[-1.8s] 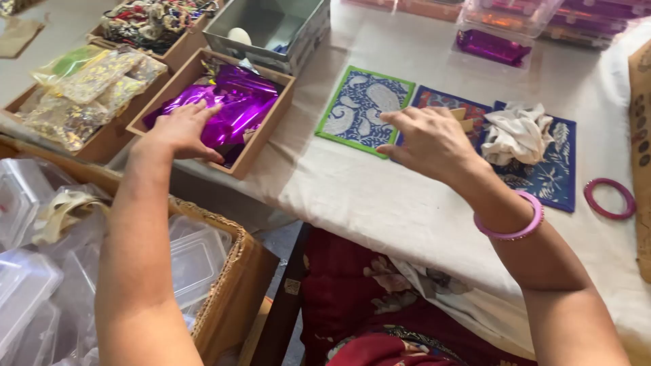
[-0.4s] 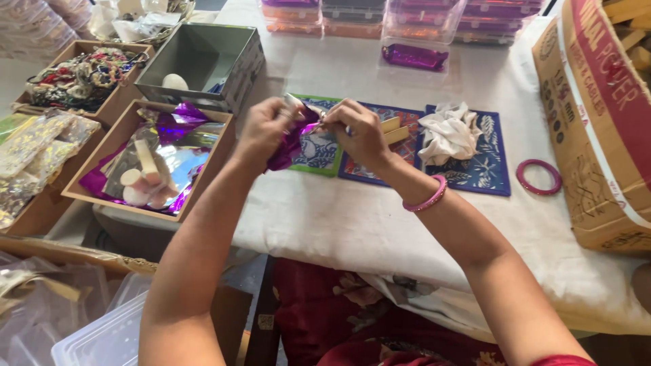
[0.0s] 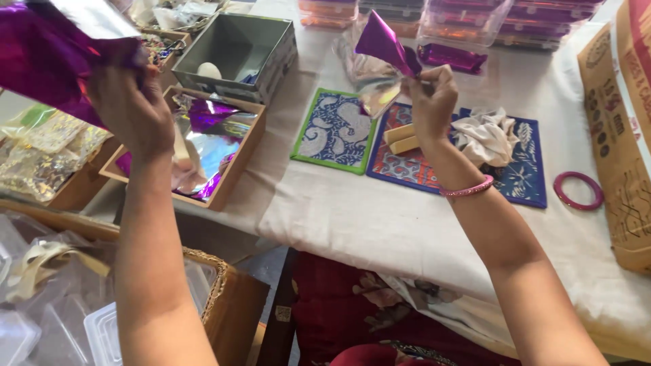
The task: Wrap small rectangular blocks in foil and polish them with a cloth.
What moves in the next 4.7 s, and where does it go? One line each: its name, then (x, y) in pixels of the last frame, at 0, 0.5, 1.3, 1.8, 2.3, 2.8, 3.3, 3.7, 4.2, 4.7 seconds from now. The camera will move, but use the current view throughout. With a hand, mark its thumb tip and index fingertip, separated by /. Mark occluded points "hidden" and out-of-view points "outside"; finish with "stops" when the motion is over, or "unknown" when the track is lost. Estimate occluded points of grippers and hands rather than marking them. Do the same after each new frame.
small purple and silver foil sheet: (380, 59) (302, 116) (339, 130) (369, 112) (372, 103) (387, 110) (375, 87) (365, 124) (394, 149) (400, 147)
large purple foil sheet: (59, 56) (138, 125) (191, 127) (185, 145) stops
pair of pale rectangular blocks: (402, 138) (402, 138) (402, 138) (402, 138) (429, 135) (508, 66) (511, 66) (415, 114) (443, 84) (451, 87)
left hand: (145, 68)/(128, 54) (189, 136)/(183, 127) (200, 137)/(188, 121) (376, 135)/(363, 81) (370, 115)/(349, 90) (394, 124)/(354, 82) (417, 121)/(399, 92) (424, 147)/(427, 153) (396, 159)/(379, 121) (389, 138)/(369, 107)
right hand: (406, 74)/(416, 78) (338, 123)/(344, 113) (374, 127)/(380, 123) (391, 115)/(398, 98) (414, 152)/(410, 116) (451, 91)/(493, 71) (446, 91)/(482, 76) (406, 135)/(412, 101) (419, 108)/(446, 81) (422, 110)/(451, 85)

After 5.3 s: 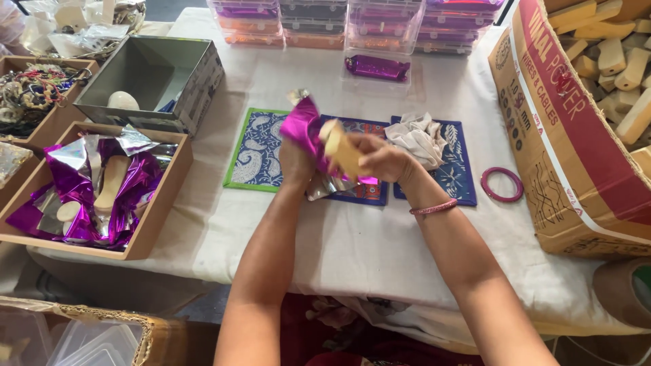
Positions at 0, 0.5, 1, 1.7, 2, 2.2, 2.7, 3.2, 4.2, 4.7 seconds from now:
small purple and silver foil sheet: (310, 142) (306, 153) (342, 181) (323, 157) (316, 134) (317, 133) (328, 126) (321, 129) (324, 128) (329, 136)
pair of pale rectangular blocks: (343, 149) (324, 149) (324, 112) (333, 153) (333, 154) (332, 153) (355, 158) (348, 160) (346, 156) hidden
left hand: (315, 140)/(308, 127) (301, 140)/(298, 123) (349, 156)/(330, 127) (322, 170)/(318, 125) (341, 186)/(329, 139) (337, 174)/(326, 143) (358, 174)/(350, 154) (341, 172)/(341, 148) (355, 168)/(332, 152) (338, 154)/(335, 149)
right hand: (361, 163)/(331, 147) (332, 164)/(325, 147) (326, 141)/(331, 111) (338, 167)/(331, 141) (339, 169)/(329, 120) (346, 159)/(333, 123) (350, 153)/(356, 146) (366, 179)/(363, 157) (360, 166)/(361, 158) (354, 152)/(361, 146)

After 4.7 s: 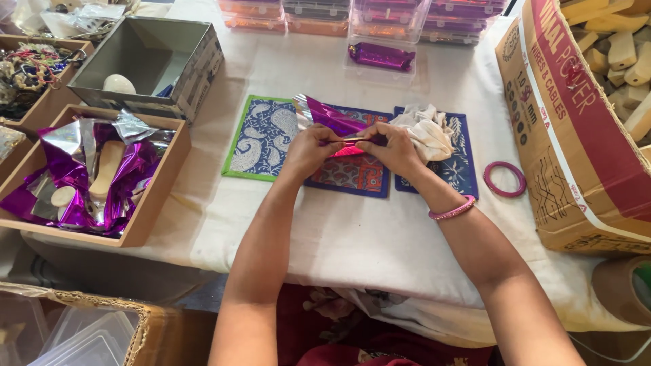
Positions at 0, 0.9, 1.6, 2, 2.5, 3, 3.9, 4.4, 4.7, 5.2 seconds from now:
small purple and silver foil sheet: (334, 127) (340, 129) (346, 124) (341, 124) (345, 121) (346, 124) (345, 122) (345, 126) (352, 137) (353, 137)
left hand: (342, 146)/(339, 140) (342, 151)/(343, 141) (340, 150)/(341, 142) (342, 138)/(340, 135) (351, 129)/(342, 121) (344, 145)/(346, 123) (347, 146)/(345, 128) (349, 153)/(344, 131) (349, 153)/(347, 141) (348, 150)/(345, 141)
right hand: (359, 145)/(366, 139) (366, 122)/(371, 108) (346, 170)/(347, 153) (351, 157)/(350, 139) (351, 145)/(354, 130) (350, 133)/(350, 117) (353, 141)/(351, 129) (358, 133)/(355, 126) (370, 120)/(376, 103) (369, 124)/(369, 121)

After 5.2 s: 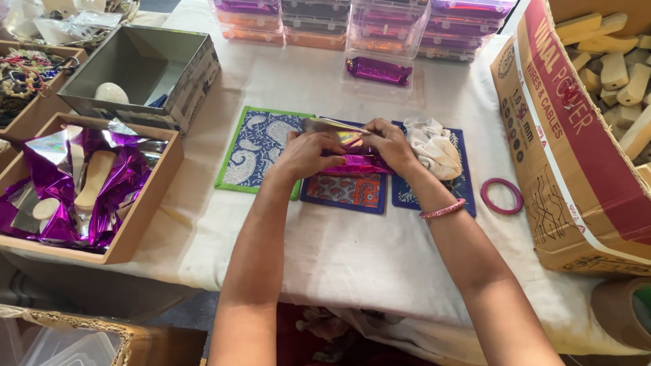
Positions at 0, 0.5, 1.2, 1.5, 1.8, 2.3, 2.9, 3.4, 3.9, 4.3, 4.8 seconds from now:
small purple and silver foil sheet: (348, 149) (347, 153) (341, 156) (338, 155) (343, 151) (347, 157) (342, 156) (348, 153) (352, 152) (358, 162) (391, 72)
left hand: (343, 163)/(340, 154) (342, 164)/(337, 153) (332, 156)/(334, 148) (330, 154)/(335, 143) (333, 149)/(335, 140) (337, 150)/(335, 145) (339, 149)/(330, 140) (344, 157)/(347, 141) (350, 159)/(350, 140) (351, 156)/(352, 147) (373, 161)/(375, 131)
right hand: (364, 138)/(364, 134) (349, 163)/(355, 132) (355, 151)/(356, 137) (352, 164)/(353, 149) (356, 158)/(352, 143) (359, 153)/(356, 143) (350, 166)/(353, 141) (354, 161)/(355, 142) (360, 159)/(357, 144) (359, 175)/(358, 152) (402, 83)/(406, 64)

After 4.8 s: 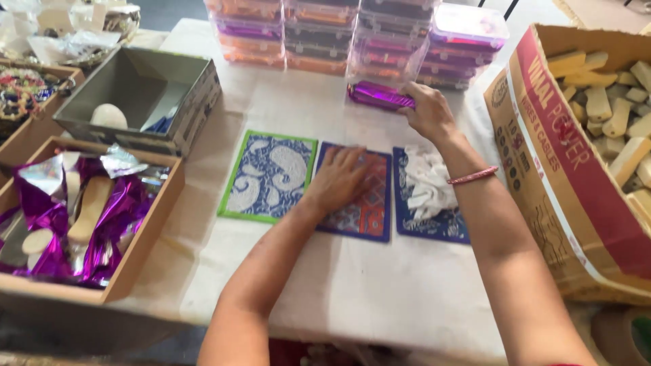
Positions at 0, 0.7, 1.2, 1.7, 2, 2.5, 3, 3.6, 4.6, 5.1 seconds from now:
small purple and silver foil sheet: (387, 98) (382, 111) (378, 106) (380, 106) (378, 102) (379, 105) (384, 106) (377, 99) (380, 100) (481, 25)
clear plastic lidded box: (376, 97) (376, 97) (376, 97) (376, 97) (376, 97) (376, 97) (388, 100) (387, 94) (389, 95) (487, 20)
left hand: (369, 184)/(372, 155) (377, 122)/(375, 100) (369, 105)/(370, 105) (361, 101)/(359, 98) (366, 95)/(363, 96) (359, 98)/(358, 99) (363, 104)/(361, 105) (367, 120)/(361, 94) (369, 125)/(371, 100) (377, 122)/(373, 93)
right hand: (397, 108)/(401, 90) (388, 117)/(383, 106) (386, 114)/(399, 102) (384, 115)/(399, 106) (388, 101)/(400, 84) (395, 108)/(396, 105) (396, 112)/(400, 41) (398, 90)/(381, 46) (388, 123)/(389, 102) (493, 51)/(499, 40)

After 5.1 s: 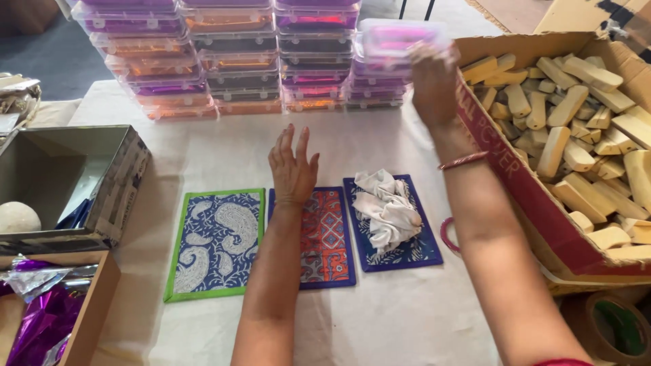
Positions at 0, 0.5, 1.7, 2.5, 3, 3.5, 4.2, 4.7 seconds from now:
clear plastic lidded box: (403, 41) (397, 29) (341, 31) (341, 31) hidden hidden hidden hidden
crumpled white cloth: (387, 210) (387, 210) (387, 210) (387, 210) (387, 210) (387, 210) (367, 201) (320, 215)
pale rectangular block: hidden hidden hidden hidden hidden (452, 97) (259, 187) (263, 195)
left hand: (316, 155)/(304, 129) (318, 158)/(308, 126) (274, 171)/(268, 147) (300, 185)/(298, 165) (326, 172)/(334, 160) (318, 174)/(322, 162) (253, 185)/(247, 168) (254, 193)/(252, 178)
right hand: (419, 65)/(421, 53) (411, 46)/(408, 28) (544, 55)/(544, 44) (508, 163)/(521, 140) (535, 192)/(560, 168) (467, 136)/(460, 125) (350, 193)/(344, 183) (318, 223)/(314, 202)

